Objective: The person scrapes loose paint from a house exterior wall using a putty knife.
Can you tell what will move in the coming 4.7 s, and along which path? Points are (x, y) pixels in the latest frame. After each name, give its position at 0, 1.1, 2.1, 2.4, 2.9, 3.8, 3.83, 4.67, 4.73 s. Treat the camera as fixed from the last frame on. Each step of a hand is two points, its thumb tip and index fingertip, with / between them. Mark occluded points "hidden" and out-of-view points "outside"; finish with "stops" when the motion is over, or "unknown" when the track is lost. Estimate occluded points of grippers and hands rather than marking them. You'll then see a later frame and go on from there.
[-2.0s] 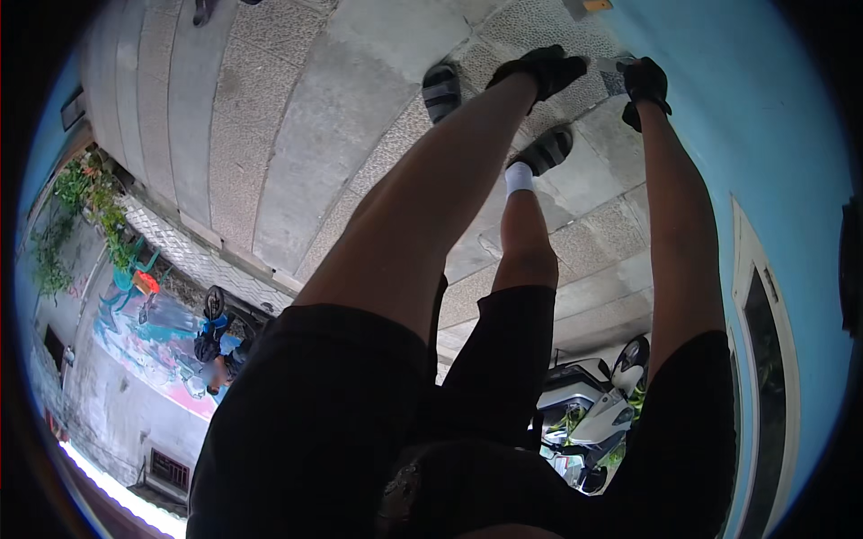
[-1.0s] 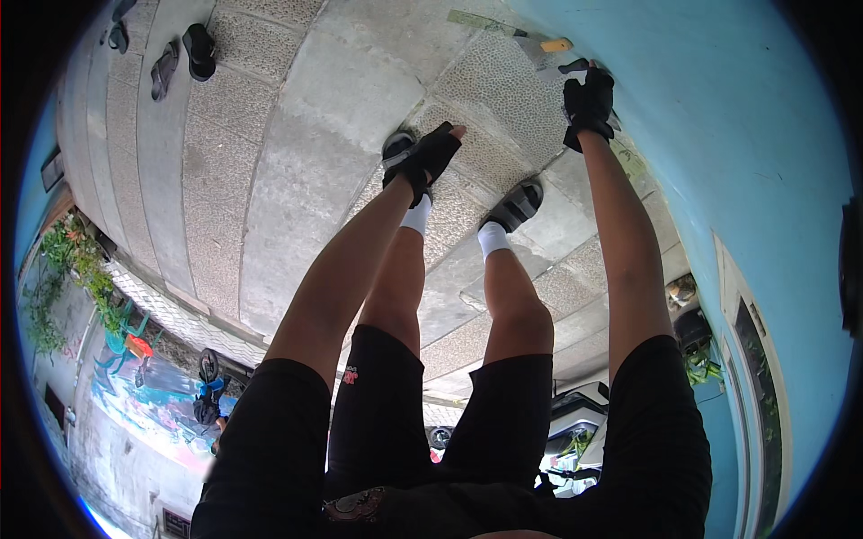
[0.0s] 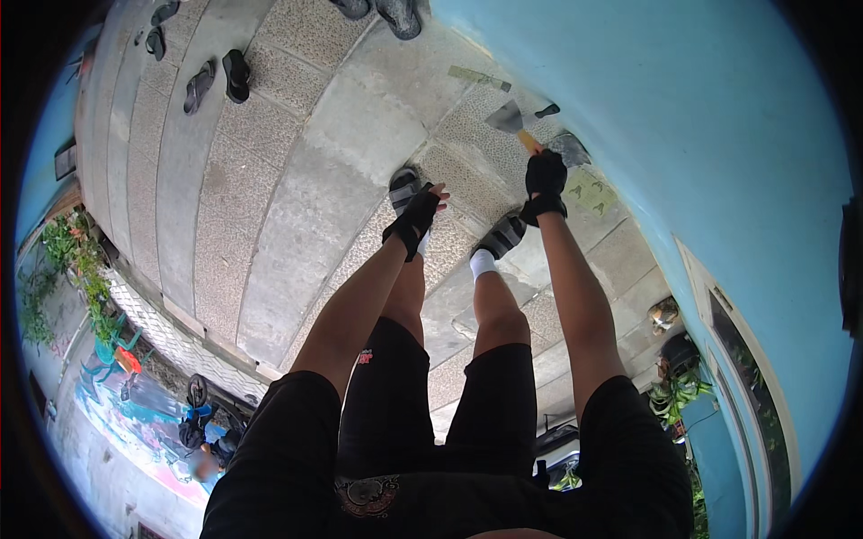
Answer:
putty knife with wooden handle: (518, 129) outside outside outside hidden hidden hidden hidden hidden
left hand: (439, 185)/(446, 186) outside outside unknown
right hand: (533, 149)/(534, 148) outside outside outside unknown

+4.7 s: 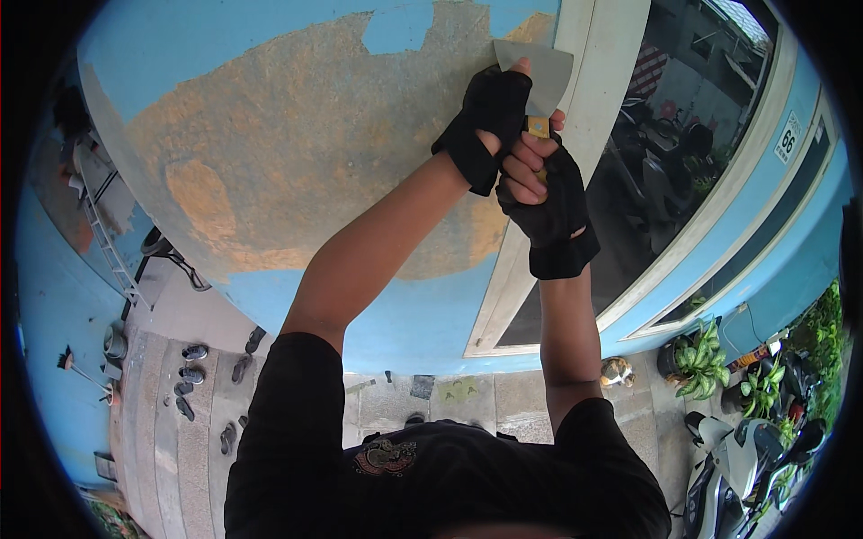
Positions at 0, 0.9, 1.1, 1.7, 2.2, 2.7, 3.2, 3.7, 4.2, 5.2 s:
putty knife with wooden handle: (538, 108) (533, 103) (532, 99) (532, 101) (535, 100) (539, 112) (545, 160) (521, 62) (549, 229) (530, 130)
left hand: (525, 57)/(549, 87) (522, 52)/(543, 79) (518, 56)/(543, 87) (520, 56)/(543, 83) (523, 50)/(546, 80) (532, 62)/(551, 91) (522, 157)/(530, 173) (482, 216)/(495, 223) (486, 247)/(496, 237) (603, 142)/(577, 120)
right hand: (534, 137)/(559, 125) (522, 124)/(546, 113) (523, 127)/(546, 116) (521, 125)/(546, 109) (524, 121)/(552, 106) (529, 130)/(550, 118) (542, 182)/(539, 169) (523, 106)/(529, 59) (550, 252)/(536, 246) (526, 137)/(533, 156)

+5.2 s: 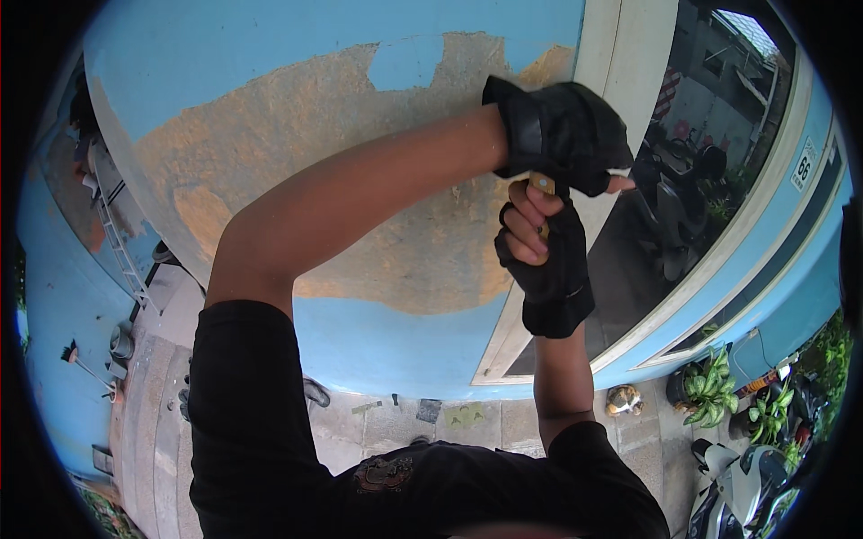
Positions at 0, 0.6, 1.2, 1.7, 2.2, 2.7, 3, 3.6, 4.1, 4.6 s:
putty knife with wooden handle: (545, 175) (541, 181) (550, 172) (547, 172) (543, 169) (551, 242) (539, 149) (554, 148) (554, 128) (555, 130)
left hand: (621, 188)/(595, 162) (622, 187)/(602, 165) (613, 192)/(605, 172) (612, 181)/(606, 173) (599, 179)/(599, 172) (589, 211)/(594, 196) (601, 195)/(599, 173) (610, 182)/(590, 162) (611, 167)/(581, 157) (619, 158)/(585, 148)
right hand: (540, 186)/(547, 205) (539, 182)/(543, 200) (545, 183)/(551, 195) (541, 186)/(548, 198) (535, 180)/(541, 195) (557, 226)/(537, 223) (535, 197)/(548, 183) (564, 192)/(565, 207) (548, 173)/(558, 199) (557, 174)/(565, 198)

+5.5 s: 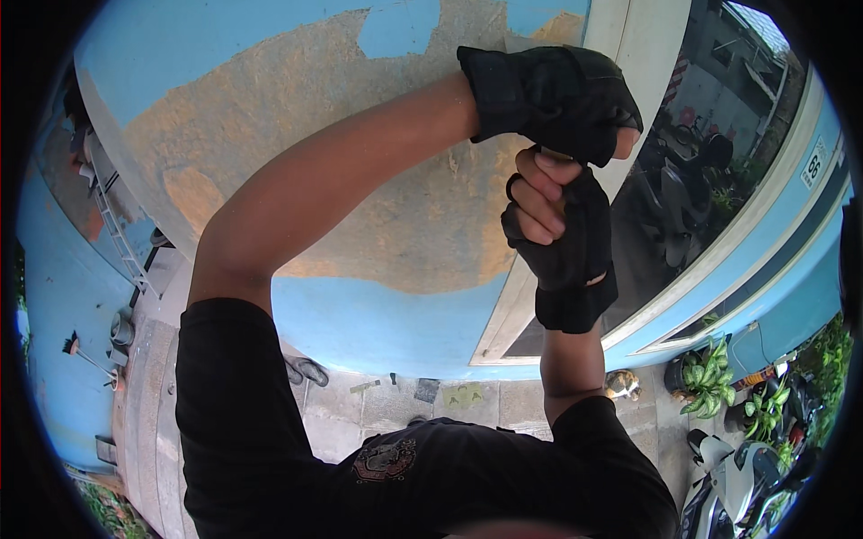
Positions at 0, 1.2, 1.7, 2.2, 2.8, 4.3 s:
putty knife with wooden handle: hidden hidden (577, 206) (560, 276) (566, 170) (572, 115)
left hand: (624, 130)/(589, 118) (624, 122)/(590, 110) (586, 222)/(592, 209) (525, 296)/(532, 282) (560, 105)/(588, 136) (552, 60)/(575, 91)
right hand: (556, 146)/(566, 166) (548, 132)/(555, 145) (561, 238)/(562, 241) (549, 307)/(545, 304) (564, 202)/(565, 193) (562, 126)/(574, 122)

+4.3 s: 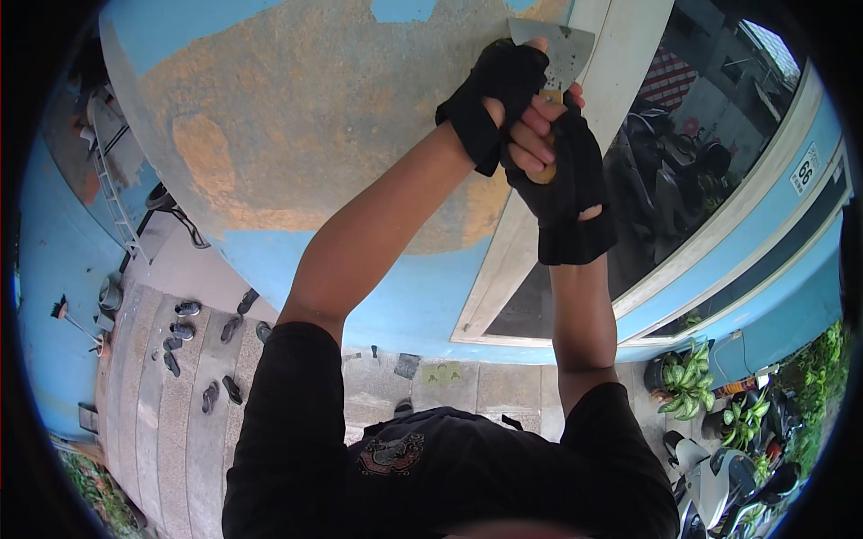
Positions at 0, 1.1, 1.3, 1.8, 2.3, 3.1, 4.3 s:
putty knife with wooden handle: (554, 82) (543, 71) (544, 70) (547, 58) (551, 53) (551, 45) (427, 335)
left hand: (541, 36)/(561, 66) (533, 25)/(560, 59) (535, 30)/(552, 66) (536, 24)/(551, 59) (538, 30)/(554, 62) (543, 5)/(565, 43) (418, 367)/(403, 340)
right hand: (543, 87)/(554, 86) (539, 78)/(542, 86) (535, 74)/(540, 81) (540, 69)/(545, 79) (538, 74)/(546, 84) (547, 60)/(548, 70) (428, 349)/(429, 354)

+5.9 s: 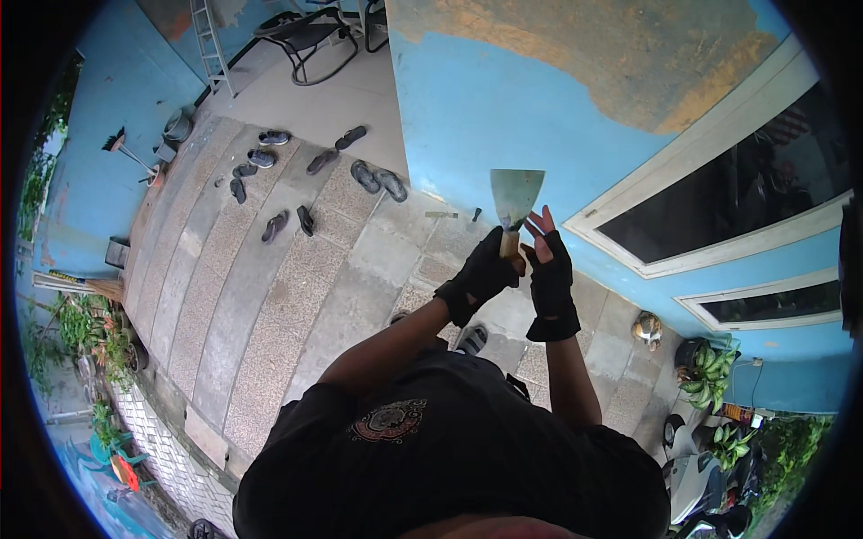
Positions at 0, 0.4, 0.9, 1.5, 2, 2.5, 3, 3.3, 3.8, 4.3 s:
putty knife with wooden handle: (511, 224) (468, 219) (419, 175) (422, 185) (405, 176) (452, 225) (435, 192) (419, 186) (430, 201) (462, 207)
left hand: (524, 260)/(523, 237) (467, 250)/(480, 250) (431, 208)/(441, 206) (428, 214)/(444, 212) (425, 206)/(439, 204) (441, 257)/(458, 260) (446, 216)/(458, 218) (429, 198)/(451, 201) (442, 212)/(453, 226) (475, 230)/(481, 239)
right hand: (542, 240)/(541, 213) (538, 237)/(472, 208) (535, 262)/(489, 219) (502, 248)/(439, 206) (521, 254)/(480, 220) (499, 241)/(438, 222) (513, 257)/(458, 222) (532, 294)/(478, 233) (559, 294)/(529, 235) (581, 304)/(553, 244)

